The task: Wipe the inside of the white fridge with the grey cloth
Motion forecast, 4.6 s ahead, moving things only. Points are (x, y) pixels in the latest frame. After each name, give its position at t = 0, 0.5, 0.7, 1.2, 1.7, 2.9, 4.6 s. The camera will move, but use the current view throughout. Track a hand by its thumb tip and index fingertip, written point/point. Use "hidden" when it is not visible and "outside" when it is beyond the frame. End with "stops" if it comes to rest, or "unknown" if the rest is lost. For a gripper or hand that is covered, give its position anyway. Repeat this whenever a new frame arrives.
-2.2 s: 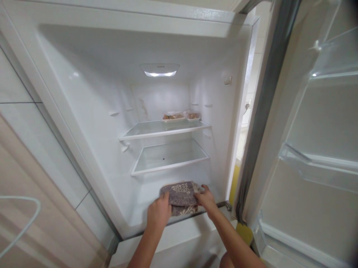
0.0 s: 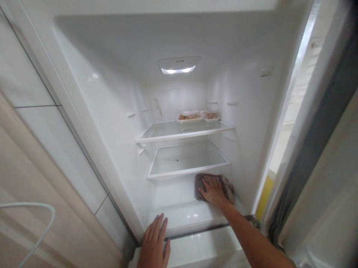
grey patterned cloth: (213, 188) (171, 206) (180, 213) (223, 202) (209, 191) (215, 187) (190, 170)
left hand: (164, 238)/(168, 220) (164, 243)/(161, 223) (166, 243)/(165, 224) (171, 231)/(174, 214) (171, 228)/(174, 213) (171, 230)/(172, 215) (171, 234)/(173, 219)
right hand: (200, 189)/(201, 181) (151, 230)/(153, 209) (161, 233)/(163, 212) (211, 201)/(213, 191) (193, 194)/(195, 183) (209, 191)/(208, 180) (184, 172)/(186, 167)

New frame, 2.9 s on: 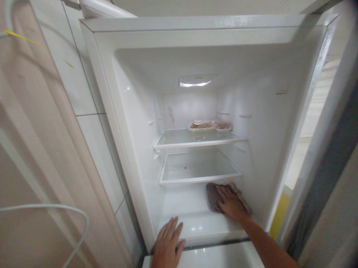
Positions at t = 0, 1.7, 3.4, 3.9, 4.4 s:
grey patterned cloth: (226, 198) (199, 178) (215, 178) (216, 180) (224, 212)
right hand: (220, 202)/(218, 190) (193, 180)/(195, 175) (209, 181)/(208, 174) (209, 184)/(208, 177) (216, 216)/(213, 205)

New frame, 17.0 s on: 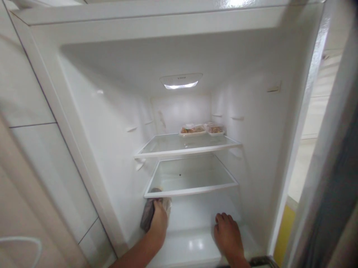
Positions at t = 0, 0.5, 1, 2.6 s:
grey patterned cloth: (154, 211) (149, 228) (158, 193) (188, 171)
left hand: (169, 213)/(171, 207) (155, 239)/(160, 224) (166, 196)/(170, 190) (188, 172)/(191, 171)
right hand: (221, 224)/(217, 222) (222, 224)/(216, 222) (223, 225)/(216, 223) (223, 231)/(217, 227)

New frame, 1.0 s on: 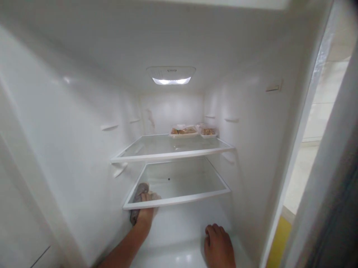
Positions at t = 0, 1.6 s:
grey patterned cloth: (142, 202) (177, 176)
left hand: (151, 205)/(157, 198) (178, 177)/(181, 175)

